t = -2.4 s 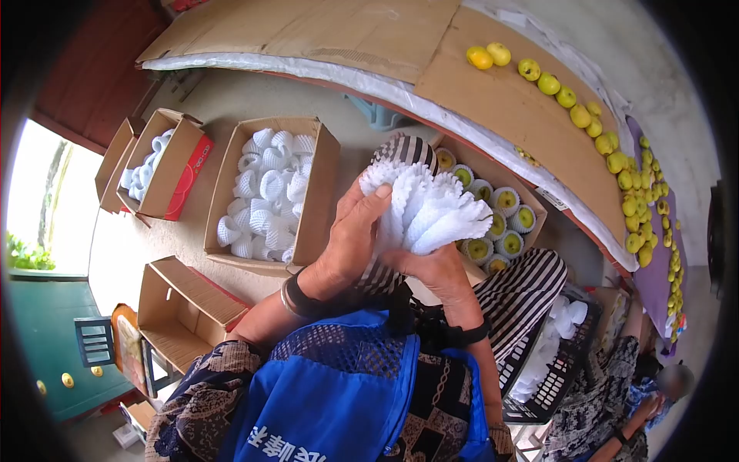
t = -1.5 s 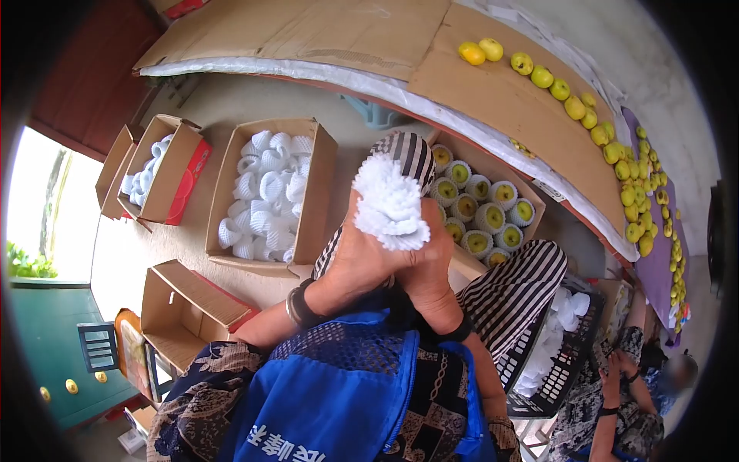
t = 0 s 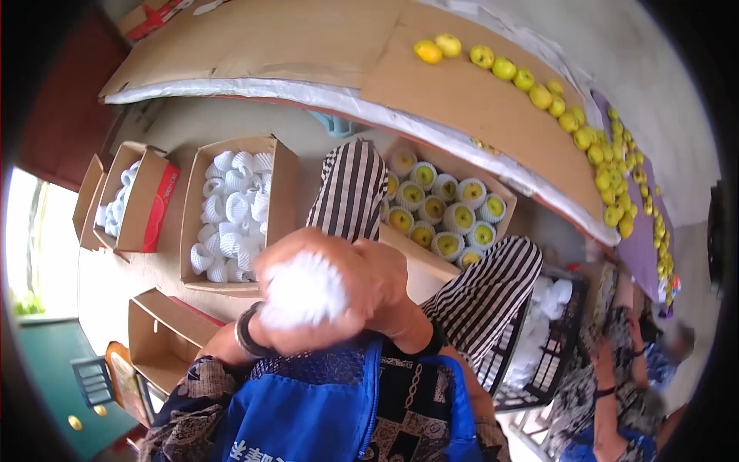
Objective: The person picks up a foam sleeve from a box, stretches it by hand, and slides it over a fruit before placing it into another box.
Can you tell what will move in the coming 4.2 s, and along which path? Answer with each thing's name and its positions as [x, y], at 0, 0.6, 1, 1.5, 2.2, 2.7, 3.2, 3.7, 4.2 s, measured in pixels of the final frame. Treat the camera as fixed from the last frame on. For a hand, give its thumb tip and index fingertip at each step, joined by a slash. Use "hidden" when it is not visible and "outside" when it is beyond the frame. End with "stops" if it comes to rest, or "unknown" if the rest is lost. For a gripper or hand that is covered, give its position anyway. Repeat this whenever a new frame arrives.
thick bundle of white foam sleeves: [303, 291] [347, 297] [350, 287] [341, 281] [312, 251] [343, 244] [341, 237] [365, 255] [339, 285]
left hand: [354, 323]/[356, 289] [378, 328]/[378, 286] [380, 322]/[371, 280] [370, 319]/[356, 280] [335, 266]/[336, 247] [364, 263]/[370, 238] [360, 242]/[363, 242] [333, 275]/[386, 267] [307, 338]/[343, 307]
right hand: [320, 289]/[328, 264] [326, 307]/[322, 269] [333, 307]/[325, 279] [318, 311]/[314, 282] [320, 297]/[322, 264] [331, 290]/[332, 244] [336, 288]/[334, 256] [361, 342]/[337, 309] [360, 350]/[331, 316]

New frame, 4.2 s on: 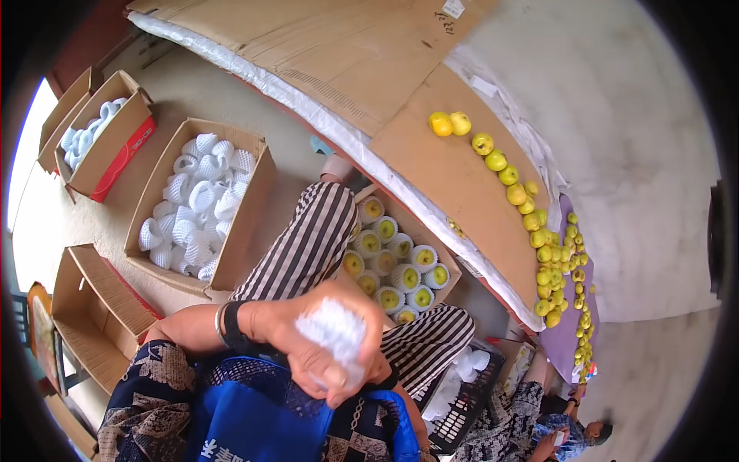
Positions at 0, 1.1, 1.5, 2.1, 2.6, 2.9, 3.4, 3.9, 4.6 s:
thick bundle of white foam sleeves: [333, 335] [302, 309] [321, 296] [343, 276] [376, 260] [398, 251] [393, 235] [377, 208] [375, 212]
left hand: [336, 390]/[360, 365] [335, 320]/[332, 315] [345, 304]/[337, 290] [320, 289]/[317, 217] [180, 232]/[177, 233] [202, 245]/[199, 240] [198, 249]/[196, 246] [178, 252]/[176, 245] [193, 191]/[190, 190]
right hand: [325, 388]/[301, 352] [299, 374]/[292, 341] [308, 358]/[301, 333] [315, 326]/[315, 300] [344, 285]/[354, 275] [373, 274]/[394, 267] [370, 236]/[371, 247] [365, 214]/[366, 217] [362, 251]/[362, 249]

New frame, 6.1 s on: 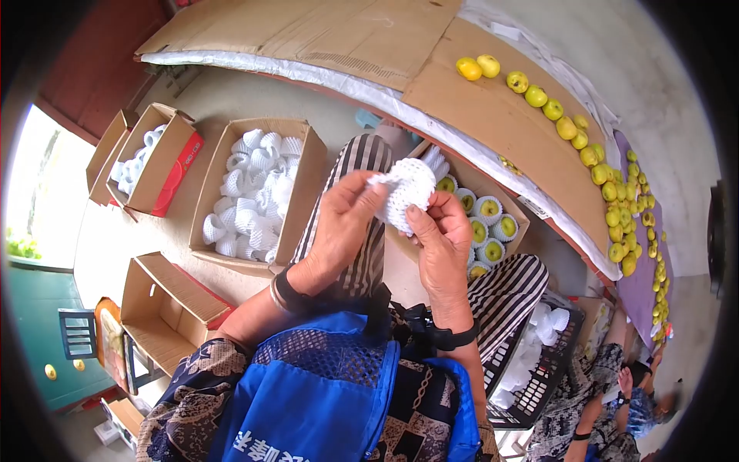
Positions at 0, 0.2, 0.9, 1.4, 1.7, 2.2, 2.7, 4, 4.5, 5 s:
white foam net sleeve: [404, 192] [391, 193] [377, 223] [398, 184] [372, 200] [388, 215] [378, 228] [365, 198] [374, 214] [374, 226]
left hand: [382, 187]/[385, 179] [356, 168]/[372, 167] [362, 203]/[382, 194] [374, 216]/[385, 230] [364, 202]/[388, 199] [394, 231]/[405, 217] [373, 257]/[397, 240] [360, 176]/[380, 172] [386, 201]/[402, 197] [403, 226]/[388, 239]
right hand: [414, 208]/[418, 201] [419, 210]/[421, 205] [416, 226]/[416, 217] [419, 222]/[427, 210] [396, 242]/[393, 232] [401, 243]/[409, 228] [410, 246]/[413, 230] [391, 237]/[400, 223] [380, 245]/[392, 215] [368, 292]/[383, 233]

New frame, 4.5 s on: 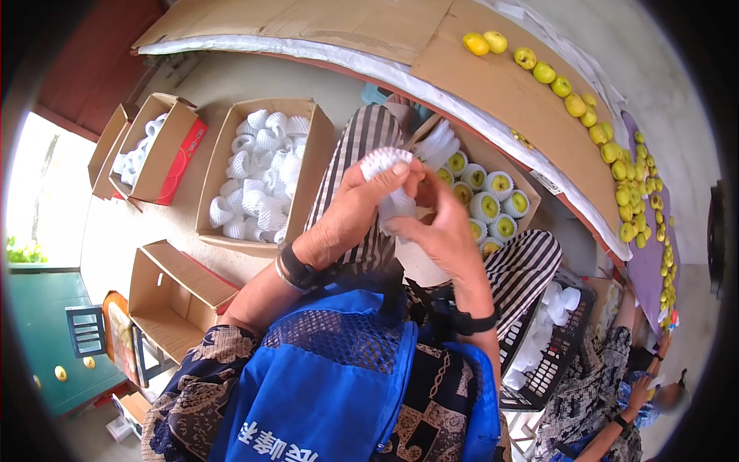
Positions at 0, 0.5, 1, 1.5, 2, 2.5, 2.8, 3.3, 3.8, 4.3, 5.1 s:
white foam net sleeve: [390, 182] [391, 195] [400, 211] [374, 203] [350, 196] [392, 198] [391, 198] [385, 189] [423, 173] [496, 187] [543, 225]
white foam net sleeve: hidden hidden hidden hidden hidden hidden hidden [230, 178] [328, 173] [425, 174] [480, 190]
left hand: [403, 167]/[418, 164] [423, 190]/[407, 206] [407, 221]/[409, 217] [362, 153]/[365, 219] [325, 147]/[353, 184] [247, 184]/[239, 180] [246, 187]/[242, 192] [212, 183]/[215, 179] [306, 148]/[307, 135] [398, 154]/[394, 138] [462, 152]/[467, 155]
right hand: [397, 215]/[408, 185] [385, 265]/[399, 204] [375, 255]/[380, 217] [364, 219]/[371, 206] [341, 192]/[348, 194] [352, 197]/[359, 204] [350, 197]/[359, 205] [346, 196]/[357, 206] [360, 181]/[363, 171] [439, 186]/[438, 185] [513, 209]/[500, 213]

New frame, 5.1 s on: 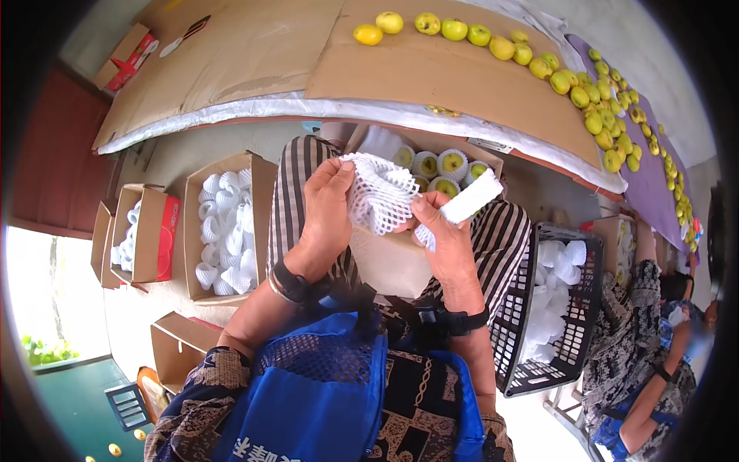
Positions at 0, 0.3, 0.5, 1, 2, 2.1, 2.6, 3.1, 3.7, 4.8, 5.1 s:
white foam net sleeve: [466, 202] [491, 206] [438, 215] [456, 206] [403, 215] [396, 217] [392, 224] [382, 219] [349, 236] [345, 255] [332, 239]
white foam net sleeve: [379, 193] [390, 193] [391, 195] [391, 208] [363, 210] [360, 211] [362, 217] [358, 213] [338, 230] [340, 253] [328, 236]
left hand: [349, 162]/[359, 161] [368, 165]/[368, 159] [380, 168]/[377, 158] [365, 204]/[362, 191] [365, 217]/[370, 199] [371, 223]/[378, 206] [379, 240]/[395, 224] [373, 220]/[384, 208] [351, 200]/[361, 199] [328, 190]/[346, 197] [319, 186]/[333, 192]
right hand: [419, 200]/[411, 208] [441, 196]/[443, 196] [392, 224]/[417, 197] [403, 218]/[409, 218] [363, 247]/[368, 235] [357, 250]/[359, 240] [349, 262]/[356, 247] [341, 263]/[346, 233] [333, 274]/[336, 259] [344, 280]/[360, 219] [338, 266]/[345, 236]

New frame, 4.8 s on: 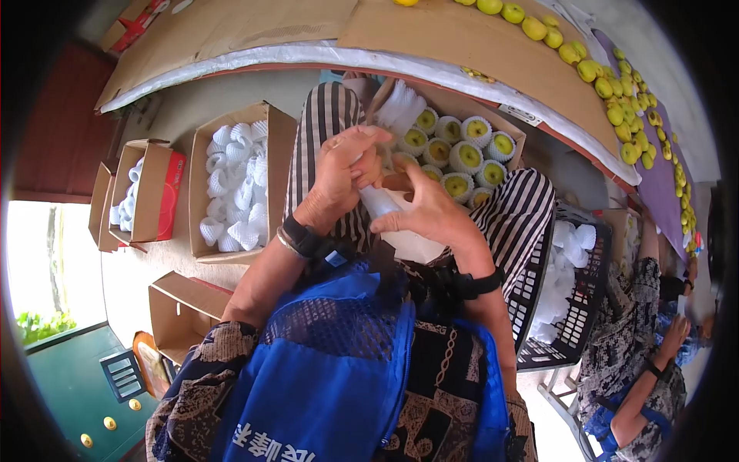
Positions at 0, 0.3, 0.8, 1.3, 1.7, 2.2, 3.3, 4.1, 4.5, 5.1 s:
white foam net sleeve: [380, 201] [365, 185] [352, 169] [369, 166] [341, 205] [329, 192] [361, 147] [514, 170] [493, 173] [500, 174]
white foam net sleeve: [375, 199] [361, 181] [349, 165] [365, 164] [340, 199] [329, 186] [364, 138] [519, 165] [498, 167] [505, 169]
white foam net sleeve: hidden hidden hidden hidden hidden hidden [290, 132] [452, 131] [425, 141] [409, 139]
left hand: [371, 130]/[388, 139] [360, 126]/[374, 133] [374, 138]/[385, 146] [402, 155]/[394, 134] [282, 134]/[289, 122] [231, 202]/[227, 196] [265, 149]/[269, 143] [344, 105]/[367, 110] [373, 114]/[381, 89] [367, 108]/[370, 109]
right hand: [378, 228]/[394, 168] [366, 216]/[374, 185] [369, 198]/[380, 186] [363, 199]/[384, 151] [320, 232]/[328, 225] [307, 219]/[319, 221] [321, 164]/[329, 154] [467, 164]/[475, 153] [447, 176]/[455, 165] [452, 177]/[464, 164]

